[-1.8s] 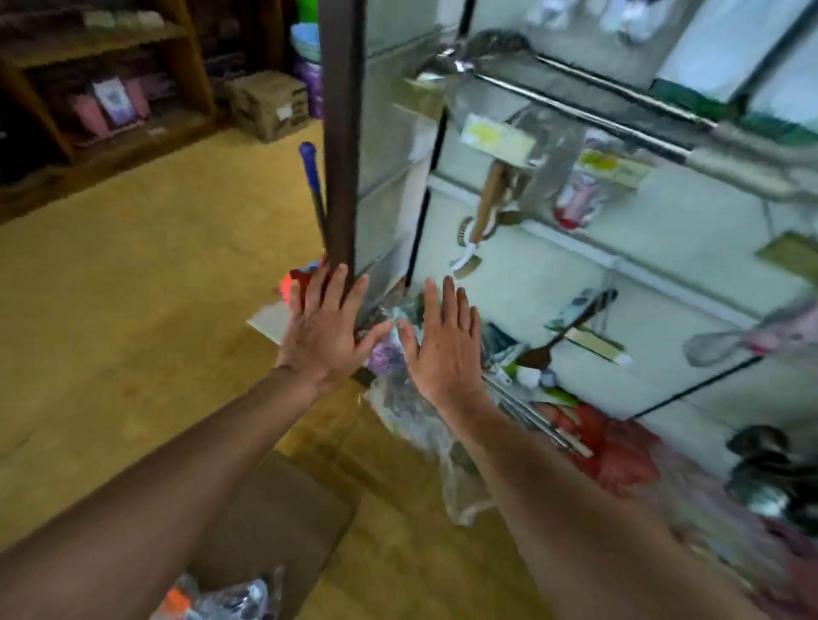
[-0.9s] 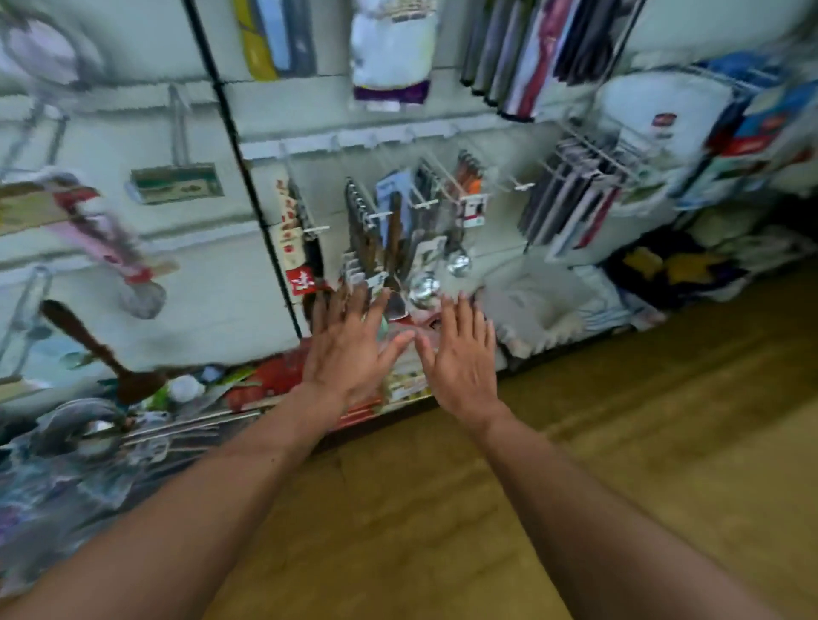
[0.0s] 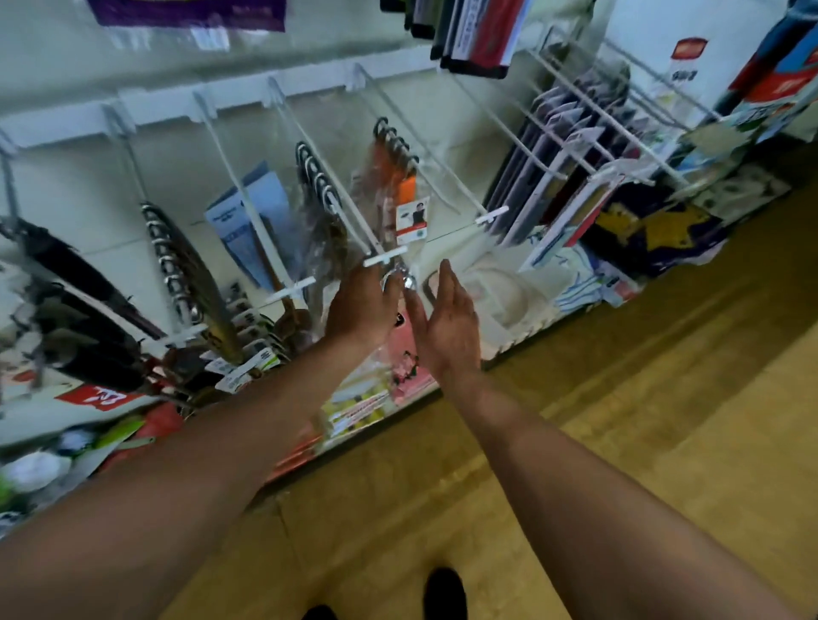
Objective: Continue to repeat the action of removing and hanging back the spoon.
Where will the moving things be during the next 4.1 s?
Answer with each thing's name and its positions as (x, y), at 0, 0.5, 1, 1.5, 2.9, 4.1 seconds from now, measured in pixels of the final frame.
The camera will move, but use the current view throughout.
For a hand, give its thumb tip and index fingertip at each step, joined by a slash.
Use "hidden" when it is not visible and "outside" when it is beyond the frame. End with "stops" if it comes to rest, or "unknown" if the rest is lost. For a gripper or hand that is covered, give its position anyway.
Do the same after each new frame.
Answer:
orange-handled steel ladle in plastic wrap: (406, 230) (404, 245) (432, 283) (387, 332) hidden hidden
left hand: (399, 269)/(392, 266) (402, 249)/(396, 251) (429, 278)/(420, 275) (386, 334)/(381, 328) unknown
right hand: (410, 290)/(448, 260) (404, 275)/(408, 279) (423, 313)/(418, 300) (385, 362)/(383, 356) unknown

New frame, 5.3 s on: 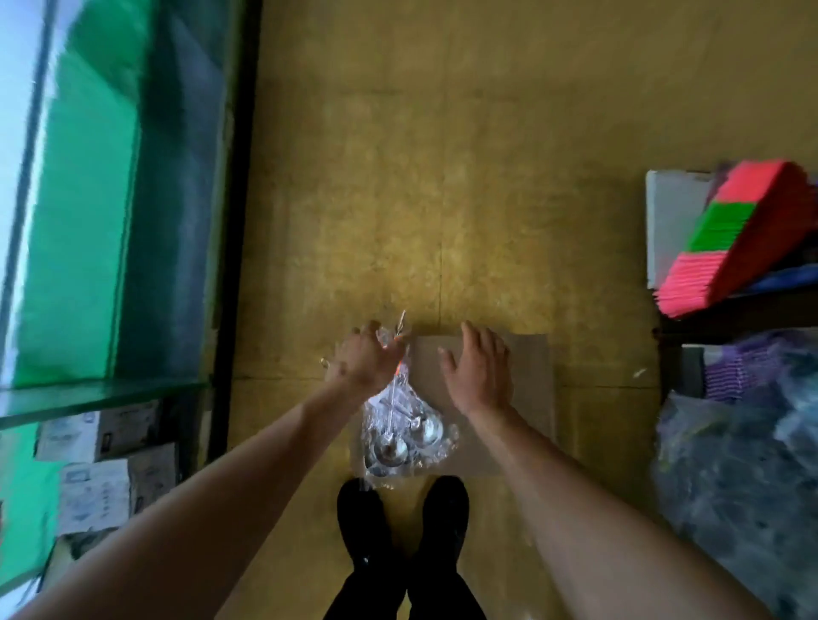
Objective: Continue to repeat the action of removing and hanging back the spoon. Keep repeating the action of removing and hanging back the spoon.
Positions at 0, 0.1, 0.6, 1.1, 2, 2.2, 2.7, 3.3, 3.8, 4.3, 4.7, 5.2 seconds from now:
left hand: (403, 334)/(377, 328) (448, 294)/(419, 252) outside outside unknown
right hand: (444, 347)/(468, 324) (472, 312)/(503, 284) outside outside unknown

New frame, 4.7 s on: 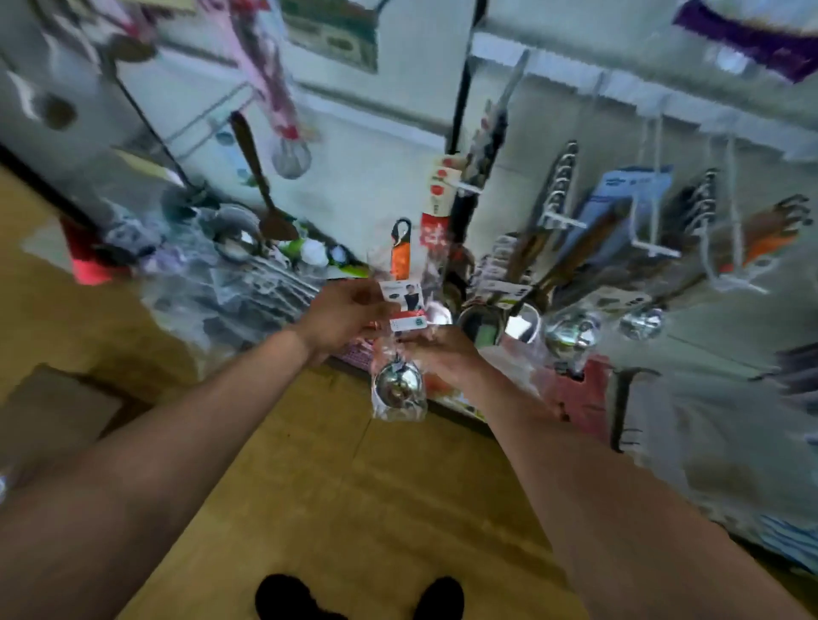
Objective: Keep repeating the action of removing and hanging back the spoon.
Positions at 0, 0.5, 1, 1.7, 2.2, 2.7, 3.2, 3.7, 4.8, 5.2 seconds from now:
orange-handled steel ladle in plastic wrap: (401, 313) (98, 299) outside outside outside outside stops
left hand: (398, 310)/(394, 308) (90, 298)/(96, 284) outside outside outside outside outside outside (186, 267)/(235, 196) (544, 470)/(575, 367)
right hand: (391, 353)/(393, 343) (118, 340)/(140, 334) outside outside outside outside outside outside (239, 258)/(323, 236) (554, 433)/(653, 429)

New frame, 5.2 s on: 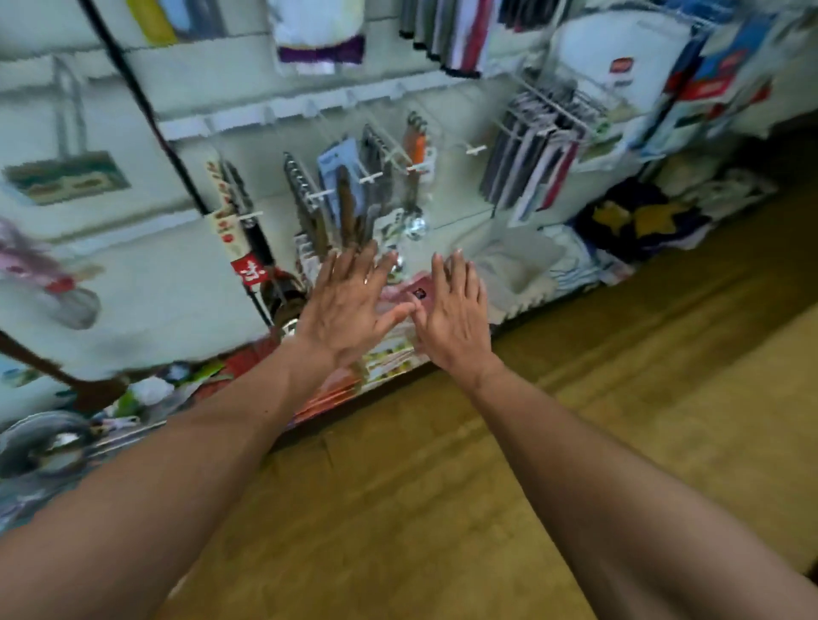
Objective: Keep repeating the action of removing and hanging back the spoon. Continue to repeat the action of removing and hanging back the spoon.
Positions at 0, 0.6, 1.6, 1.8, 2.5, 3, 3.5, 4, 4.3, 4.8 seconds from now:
orange-handled steel ladle in plastic wrap: (417, 176) (417, 176) (422, 179) (431, 183) (443, 230) (338, 298) (124, 472) outside outside outside
left hand: (413, 303)/(389, 256) (466, 197)/(440, 188) (429, 180)/(427, 178) (430, 174)/(436, 178) (451, 215)/(444, 202) (336, 278)/(333, 272) (86, 470)/(74, 463) outside outside outside
right hand: (409, 293)/(442, 254) (480, 227)/(503, 202) (456, 214)/(456, 210) (451, 212)/(453, 199) (444, 251)/(444, 243) (359, 317)/(359, 313) (144, 495)/(133, 489) outside outside outside

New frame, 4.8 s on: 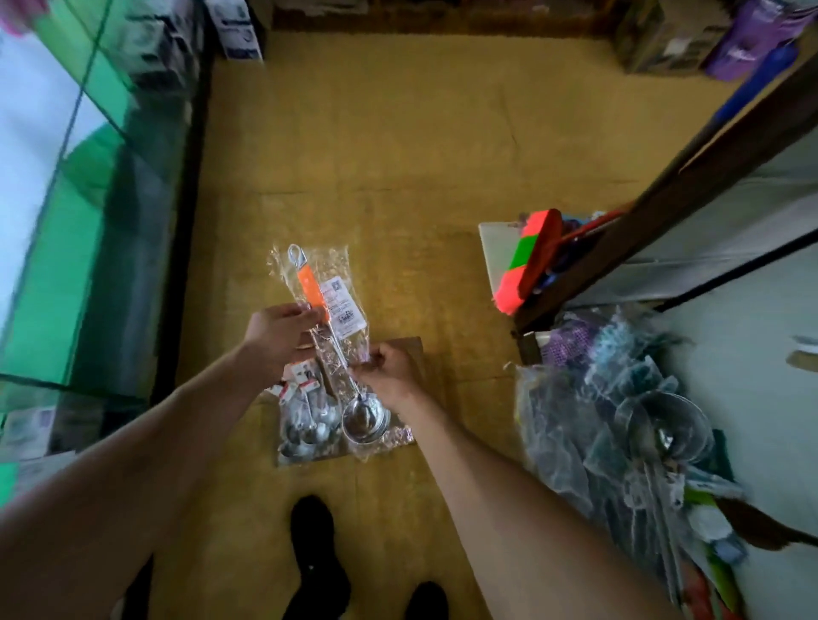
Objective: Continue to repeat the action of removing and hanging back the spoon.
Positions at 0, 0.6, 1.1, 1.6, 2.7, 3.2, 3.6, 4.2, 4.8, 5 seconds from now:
orange-handled steel ladle in plastic wrap: (334, 343) (295, 383) (303, 392) stops
left hand: (322, 315)/(323, 316) (284, 373)/(283, 371) (266, 369)/(258, 366) (364, 216)/(345, 184) outside unknown
right hand: (347, 375)/(357, 365) (305, 395)/(311, 388) (315, 388)/(330, 379) (376, 228)/(406, 212) outside unknown

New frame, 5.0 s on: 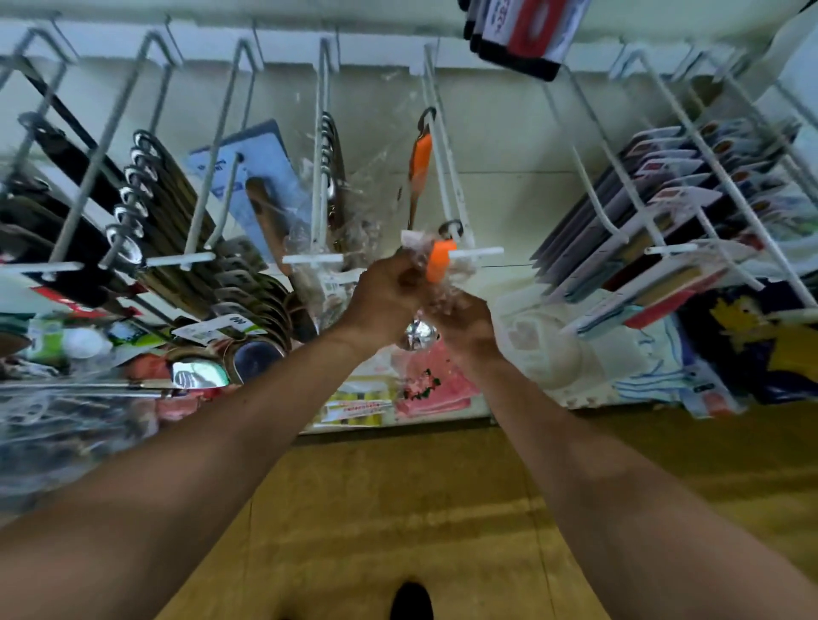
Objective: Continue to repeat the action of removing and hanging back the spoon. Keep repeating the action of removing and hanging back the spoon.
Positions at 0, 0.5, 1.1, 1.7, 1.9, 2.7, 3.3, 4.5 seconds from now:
orange-handled steel ladle in plastic wrap: (431, 288) (298, 361) outside outside hidden outside outside outside
left hand: (437, 294)/(430, 282) (293, 368)/(284, 364) outside unknown
right hand: (420, 314)/(429, 319) (310, 395)/(325, 395) outside outside outside outside outside outside

